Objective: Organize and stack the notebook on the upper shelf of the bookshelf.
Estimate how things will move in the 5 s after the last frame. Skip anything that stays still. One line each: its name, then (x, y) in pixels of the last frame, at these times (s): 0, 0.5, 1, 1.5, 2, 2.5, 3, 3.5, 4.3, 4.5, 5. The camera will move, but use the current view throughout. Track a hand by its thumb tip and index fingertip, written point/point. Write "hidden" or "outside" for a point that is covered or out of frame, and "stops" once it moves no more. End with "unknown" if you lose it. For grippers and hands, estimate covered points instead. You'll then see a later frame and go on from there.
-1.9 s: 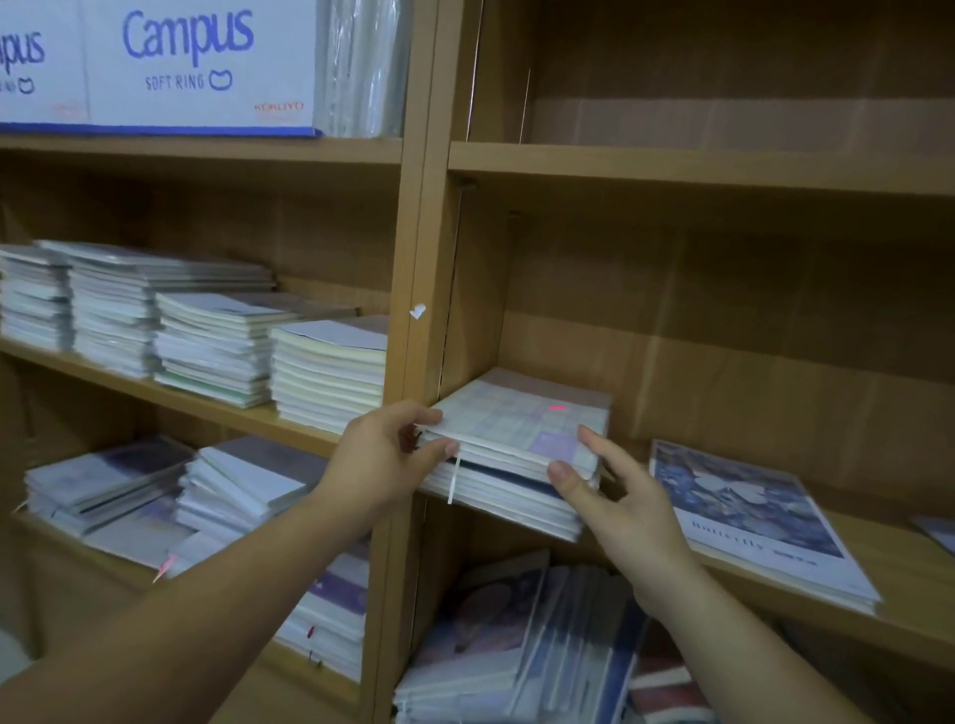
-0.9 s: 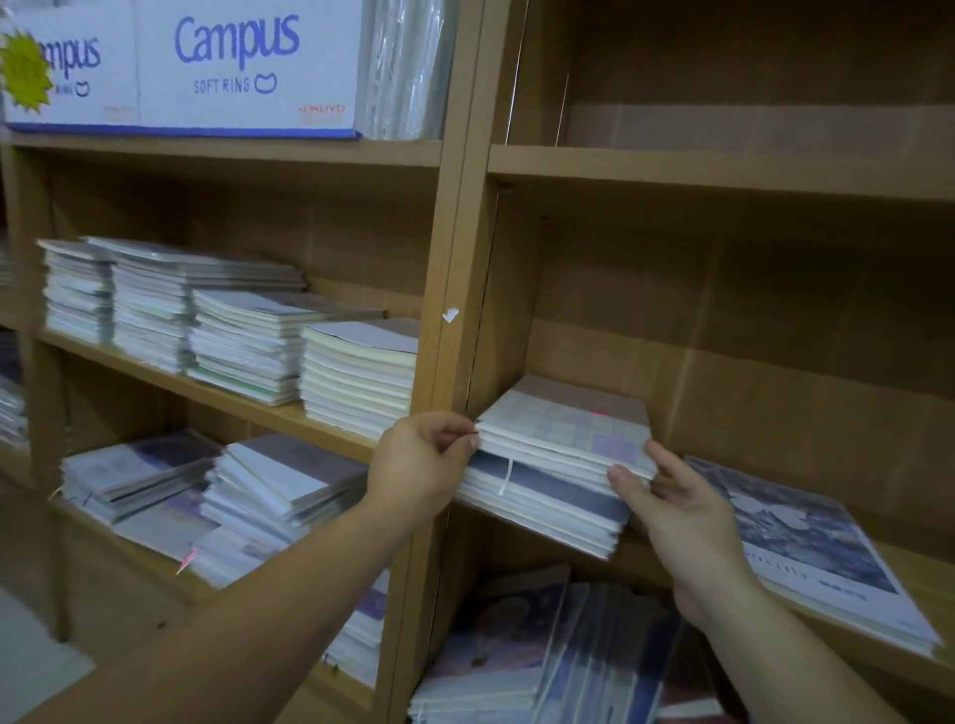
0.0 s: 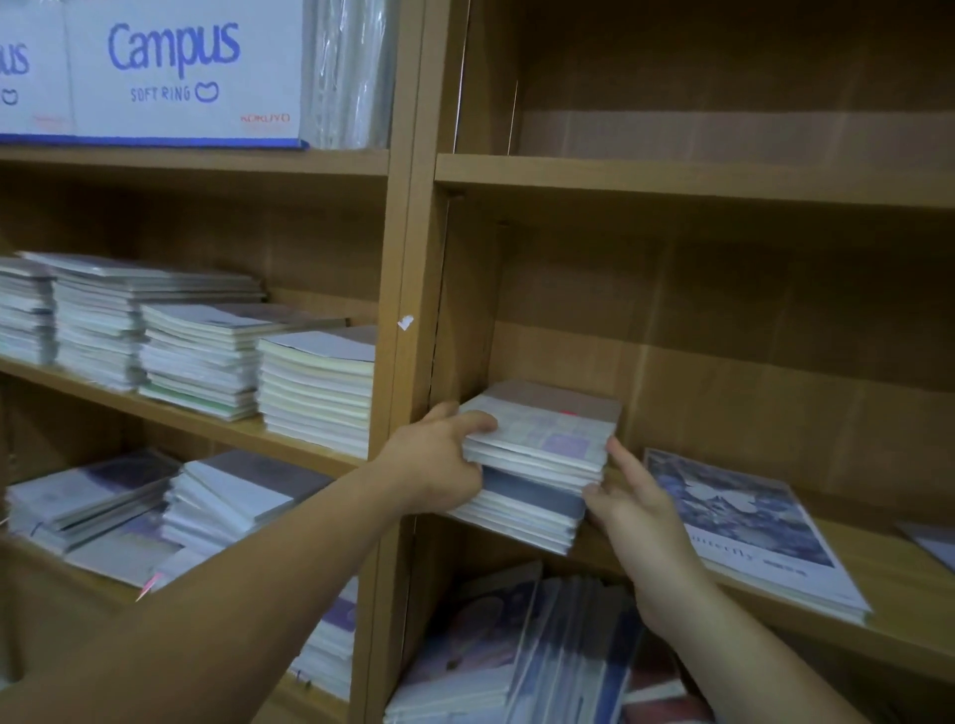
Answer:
plaid-cover notebook bundle: (540, 427) (517, 439) (517, 441) (508, 466) (508, 466) (508, 466) (508, 466) (508, 466) (508, 466) (508, 466) hidden
blue butterfly notebooks: (749, 525) (749, 525) (749, 525) (761, 537) (780, 596) (746, 523) (520, 440) (506, 436) (519, 422) (513, 420) (512, 410)
left hand: (482, 465)/(500, 417) (466, 513)/(465, 423) (458, 489)/(446, 425) (741, 567)/(689, 566) (733, 614)/(696, 570) (693, 585)/(695, 549) (460, 412)/(433, 434) (444, 446)/(426, 427) (414, 437)/(418, 413) (415, 434)/(417, 413) (554, 461)/(568, 428)
right hand: (580, 484)/(603, 434) (528, 528)/(588, 445) (547, 515)/(584, 448) (810, 652)/(814, 600) (902, 688)/(951, 658) (847, 648)/(871, 593) (576, 444)/(573, 451) (514, 478)/(553, 450) (553, 480)/(581, 436) (559, 478)/(582, 450) (611, 508)/(622, 480)

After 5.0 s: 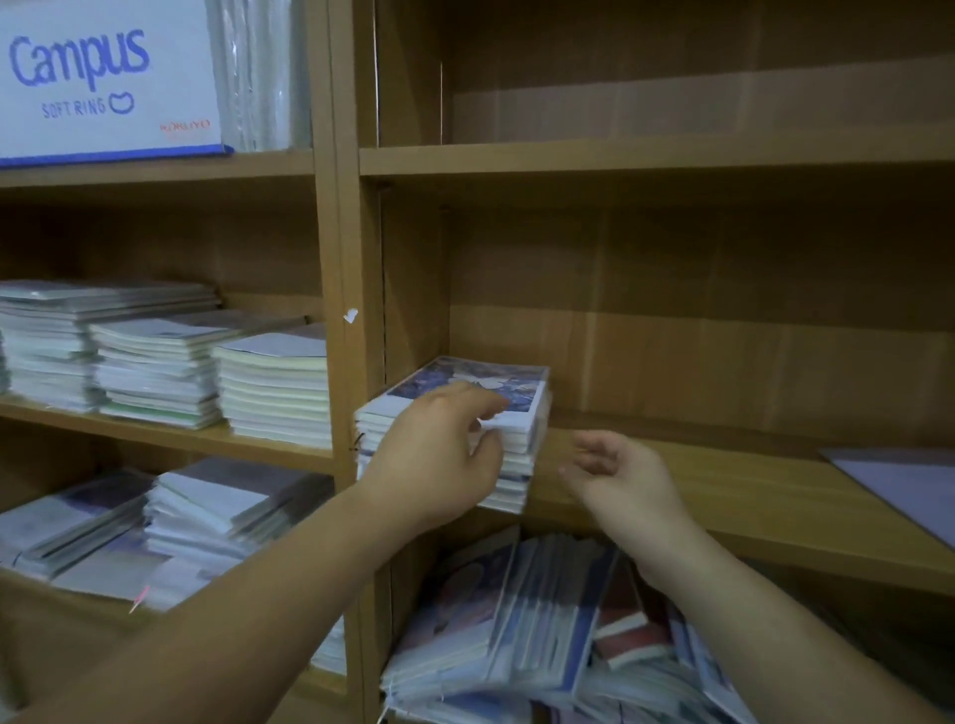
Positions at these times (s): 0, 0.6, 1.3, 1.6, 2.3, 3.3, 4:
blue butterfly notebooks: (475, 388) (437, 395) stops
lavender notebook: (907, 485) (907, 485) (778, 507) (758, 494) (691, 432) (751, 508) (730, 446)
maroon notebook: outside outside outside outside outside (695, 464) (789, 274)
left hand: (495, 429)/(507, 398) outside (878, 595)/(854, 550) (866, 562)/(838, 528) (735, 470)/(723, 440) (763, 545)/(747, 508) (697, 538)/(693, 503)
right hand: (556, 466)/(565, 439) outside outside outside outside (919, 530)/(913, 519) (858, 552)/(863, 507)

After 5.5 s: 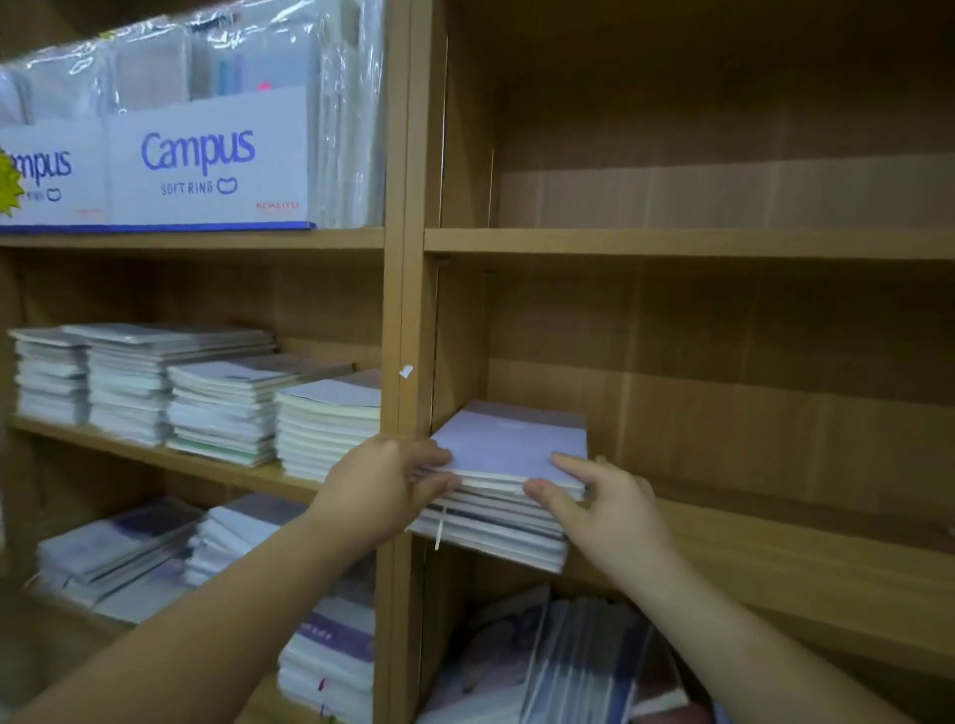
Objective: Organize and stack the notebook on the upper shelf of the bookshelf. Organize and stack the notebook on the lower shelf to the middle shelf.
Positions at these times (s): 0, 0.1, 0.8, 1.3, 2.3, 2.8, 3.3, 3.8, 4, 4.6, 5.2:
sky-blue railway signal notebook: outside outside outside outside (917, 614) (692, 555) (675, 556) stops
hot-air balloon notebook bundle: (485, 657) (485, 657) (485, 657) (485, 657) (485, 657) (485, 657) (485, 657) (482, 673) (485, 673) (484, 675) (492, 717)
left hand: (458, 473)/(451, 446) (455, 468)/(444, 441) (627, 514)/(634, 486) outside (732, 630)/(758, 630) (622, 586)/(616, 576) outside (448, 707)/outside (447, 710)/outside outside/(446, 709) outside
right hand: (528, 483)/(551, 453) (521, 478)/(547, 448) (647, 501)/(658, 478) outside outside/(946, 630) (759, 608)/(776, 583) outside outside outside outside/(505, 706) outside

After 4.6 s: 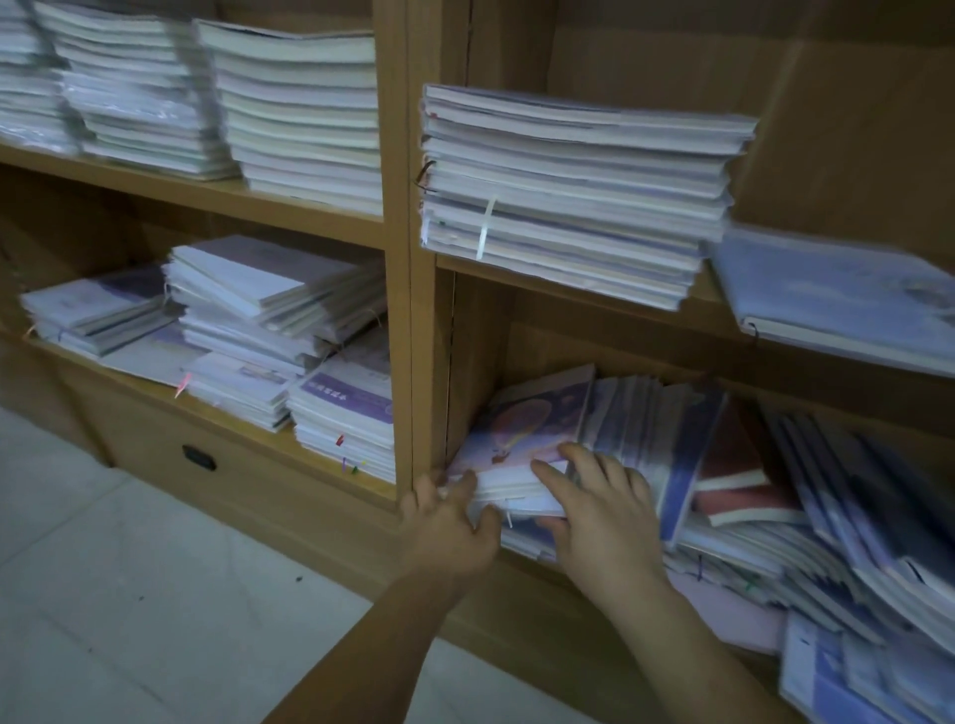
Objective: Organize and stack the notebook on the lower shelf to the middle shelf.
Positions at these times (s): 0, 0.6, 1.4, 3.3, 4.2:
hot-air balloon notebook bundle: (519, 443) (533, 481) (622, 494) outside outside
left hand: (498, 509)/(476, 471) (507, 521)/(489, 530) (575, 540)/(557, 493) outside outside/(921, 278)
right hand: (547, 539)/(543, 472) (585, 560)/(582, 511) (693, 510)/(665, 521) unknown

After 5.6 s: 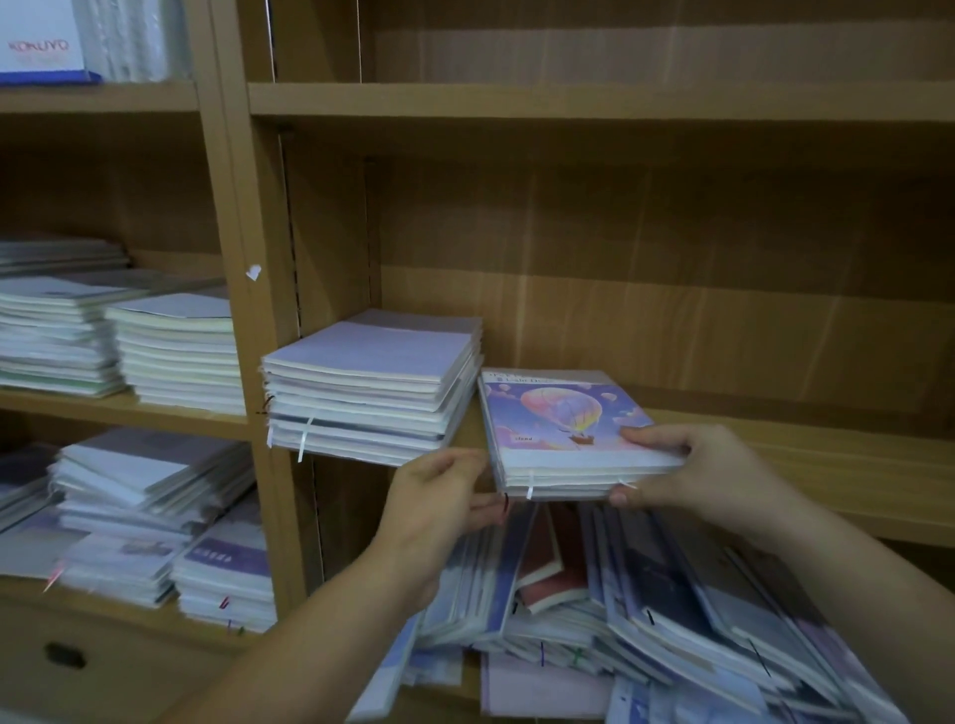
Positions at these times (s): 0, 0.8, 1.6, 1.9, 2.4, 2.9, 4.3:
sky-blue railway signal notebook: (575, 494) (513, 327) (560, 463) (577, 512) (545, 498) (531, 472) (558, 474)
hot-air balloon notebook bundle: (570, 428) (622, 350) (581, 383) (562, 437) (554, 425) (541, 415) (553, 426)
blue Ferris wheel notebook bundle: (463, 590) (463, 590) (463, 590) (463, 590) (463, 590) (463, 590) (435, 585)
left hand: (486, 461)/(499, 456) (531, 395)/(526, 398) (509, 388)/(514, 388) (495, 417)/(502, 438) (509, 487)/(483, 440) (443, 511)/(449, 492) (389, 646)/(361, 616)
right hand: (615, 506)/(618, 436) (644, 376)/(666, 337) (629, 427)/(631, 408) (608, 431)/(637, 466) (579, 500)/(593, 430) (558, 470)/(591, 412) (503, 601)/(503, 583)

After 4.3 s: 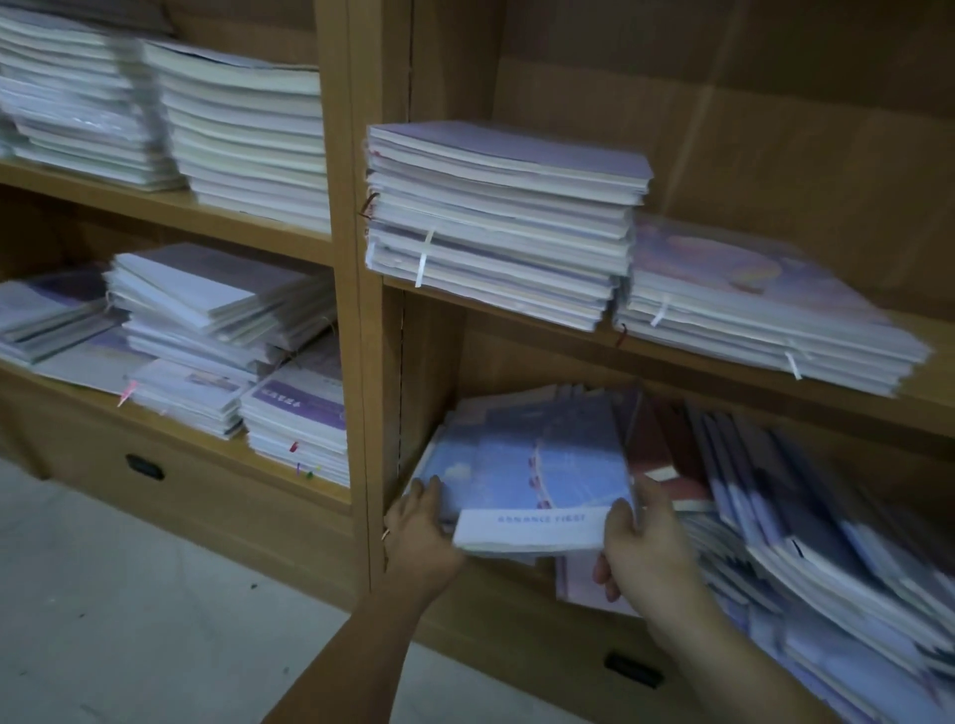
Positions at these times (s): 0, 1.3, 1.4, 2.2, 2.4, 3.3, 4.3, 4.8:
blue Ferris wheel notebook bundle: (534, 470) (533, 523) (534, 521) (503, 512) (526, 517) hidden outside outside
left hand: (473, 521)/(436, 484) (504, 558)/(480, 559) (504, 551)/(476, 559) (469, 522)/(445, 504) (467, 524)/(448, 481) (841, 233)/(848, 244) (725, 260)/(655, 283) (712, 272)/(667, 268)
right hand: (619, 501)/(618, 481) (589, 581)/(603, 553) (590, 580)/(607, 551) (556, 538)/(583, 490) (576, 552)/(573, 487) outside (887, 342)/(884, 277) (912, 316)/(892, 272)

